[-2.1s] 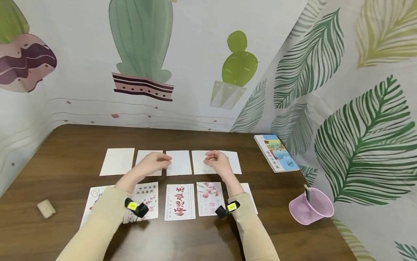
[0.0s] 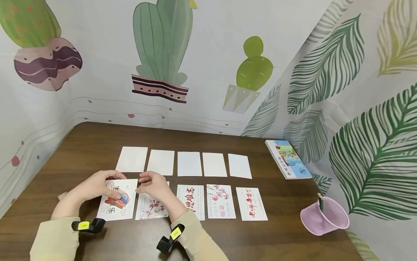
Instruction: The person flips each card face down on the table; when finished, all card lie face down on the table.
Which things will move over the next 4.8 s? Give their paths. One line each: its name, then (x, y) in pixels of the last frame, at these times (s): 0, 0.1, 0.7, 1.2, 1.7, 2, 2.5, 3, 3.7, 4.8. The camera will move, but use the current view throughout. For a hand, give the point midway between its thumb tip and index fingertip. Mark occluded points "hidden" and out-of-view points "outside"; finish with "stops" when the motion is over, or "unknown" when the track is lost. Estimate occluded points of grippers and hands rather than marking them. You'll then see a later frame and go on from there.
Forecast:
birthday card with colorful cartoon and white back: (118, 199) (118, 199) (120, 194) (125, 186) (134, 175) (134, 172) (128, 173) (123, 177) (120, 185) (119, 191)
left hand: (124, 189) (124, 188) (124, 182) (122, 169) (133, 168) (135, 167) (124, 167) (114, 170) (110, 178) (111, 185)
right hand: (137, 184) (135, 185) (128, 192) (131, 184) (136, 174) (131, 172) (128, 175) (138, 178) (135, 184) (138, 184)

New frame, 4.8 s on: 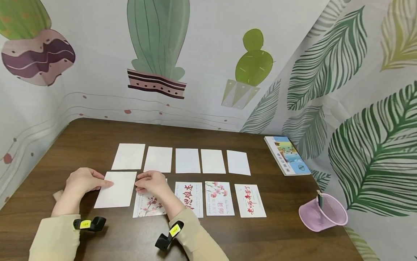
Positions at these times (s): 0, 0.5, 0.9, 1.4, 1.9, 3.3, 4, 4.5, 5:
plum blossom card with dark text and white back: (150, 198) (150, 198) (150, 198) (151, 197) (153, 195) (160, 170) (157, 168) (157, 174) (153, 185)
left hand: (107, 183) (133, 180) (151, 187) (155, 190) (155, 188) (163, 162) (149, 160) (146, 166) (144, 176)
right hand: (136, 182) (151, 171) (166, 171) (169, 178) (167, 177) (160, 168) (163, 169) (170, 169) (167, 178)

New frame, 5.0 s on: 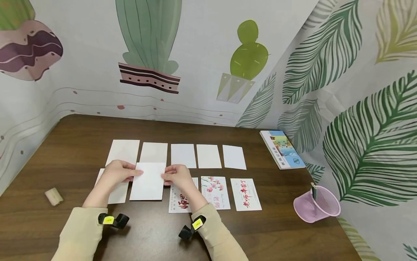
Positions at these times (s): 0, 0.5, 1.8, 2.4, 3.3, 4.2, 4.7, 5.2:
card with bold red calligraphy and white back: (184, 195) (184, 195) (184, 195) (184, 195) (184, 195) (185, 193) (186, 186) (187, 173)
left hand: (138, 173) (137, 178) (142, 174) (172, 179) (182, 190) (183, 189) (184, 181) (186, 165)
right hand: (162, 174) (162, 177) (166, 173) (189, 166) (197, 167) (195, 173) (189, 179) (192, 169)

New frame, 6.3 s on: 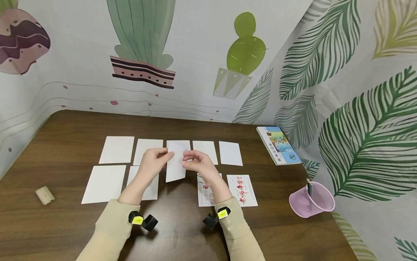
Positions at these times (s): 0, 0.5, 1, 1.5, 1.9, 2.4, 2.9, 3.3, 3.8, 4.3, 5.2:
card with bold red calligraphy and white back: (177, 162) (178, 170) (179, 182) stops
pink carnation card with white back: (211, 190) (211, 190) (211, 190) (211, 190) (211, 190) (211, 190) (211, 190) (211, 190) (212, 189) (212, 188) (211, 170)
left hand: (173, 153) (171, 160) (168, 169) (166, 173) (165, 172) (168, 170) (190, 175) (206, 177) (209, 185) (209, 184) (209, 163)
right hand: (184, 159) (192, 160) (191, 170) (189, 174) (189, 174) (190, 173) (206, 167) (220, 166) (222, 169) (220, 171) (216, 164)

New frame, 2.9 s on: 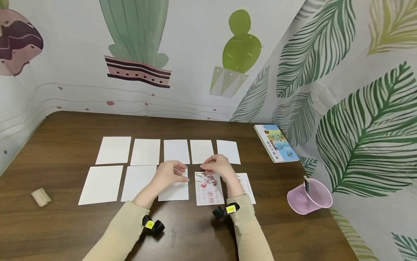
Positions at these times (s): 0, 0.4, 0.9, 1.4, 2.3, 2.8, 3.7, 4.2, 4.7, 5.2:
pink carnation card with white back: (209, 188) (209, 188) (209, 188) (209, 187) (209, 169) (207, 162) (206, 159) (207, 165) (208, 177) (207, 182)
left hand: (188, 174) (203, 176) (206, 184) (207, 183) (206, 162) (210, 161) (205, 157) (195, 160) (196, 169) (193, 168)
right hand: (203, 166) (218, 165) (219, 167) (217, 170) (214, 163) (209, 156) (207, 152) (219, 154) (218, 165) (217, 171)

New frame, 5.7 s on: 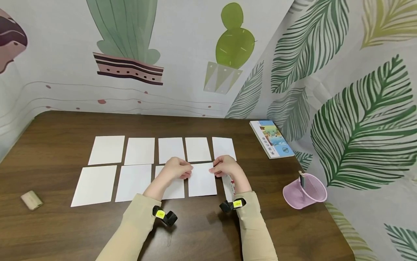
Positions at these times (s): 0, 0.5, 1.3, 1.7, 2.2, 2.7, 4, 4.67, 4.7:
white card with thin red calligraphy: (235, 186) (235, 186) (235, 186) (235, 186) (236, 185) (236, 184) (232, 163) (225, 153) (225, 153)
left hand: (192, 168) (192, 168) (215, 172) (230, 177) (231, 181) (233, 182) (232, 161) (231, 154) (231, 153)
right hand: (212, 170) (213, 169) (229, 161) (238, 163) (242, 171) (242, 172) (237, 159) (225, 150) (225, 149)

